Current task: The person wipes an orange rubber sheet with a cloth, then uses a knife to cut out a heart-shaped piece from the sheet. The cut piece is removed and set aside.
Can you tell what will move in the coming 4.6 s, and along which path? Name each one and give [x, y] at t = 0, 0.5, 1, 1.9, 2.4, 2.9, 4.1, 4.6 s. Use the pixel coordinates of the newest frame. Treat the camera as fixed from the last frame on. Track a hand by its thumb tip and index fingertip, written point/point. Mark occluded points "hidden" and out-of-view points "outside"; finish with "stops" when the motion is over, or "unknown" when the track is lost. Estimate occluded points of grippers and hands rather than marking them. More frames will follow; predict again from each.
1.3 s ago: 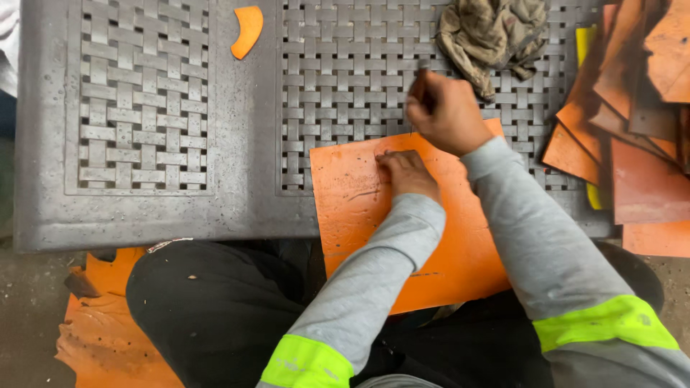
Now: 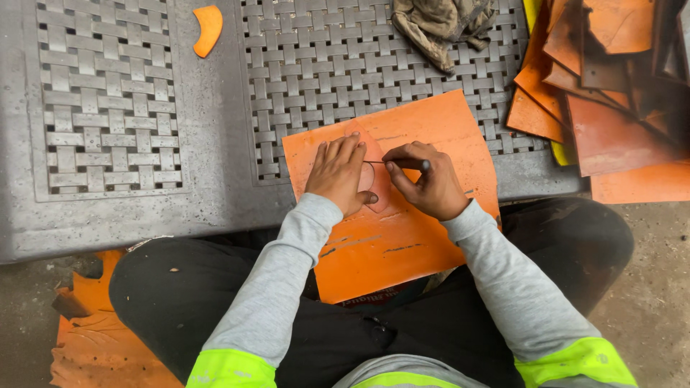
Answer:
large orange rubber sheet: [394, 196] [394, 196] [394, 196] [388, 194] [382, 193] [380, 193] [384, 202] [384, 202]
curved pale orange template piece: [373, 170] [371, 172] [372, 174] [368, 158] [303, 160] [337, 150] [389, 161] [387, 162]
thin dark-handled knife: [401, 164] [388, 153] [389, 154] [482, 153] [468, 148] [474, 144] [409, 154] [407, 155]
left hand: [373, 201]/[361, 146] [372, 204]/[360, 142] [370, 209]/[360, 144] [388, 199]/[375, 172] [297, 175]/[288, 160] [307, 162]/[317, 149] [354, 138]/[365, 118] [354, 138]/[362, 123]
right hand: [392, 167]/[392, 161] [379, 156]/[390, 164] [382, 155]/[393, 163] [475, 139]/[471, 124] [466, 136]/[462, 125] [467, 135]/[464, 124] [398, 213]/[398, 175] [402, 213]/[398, 175]

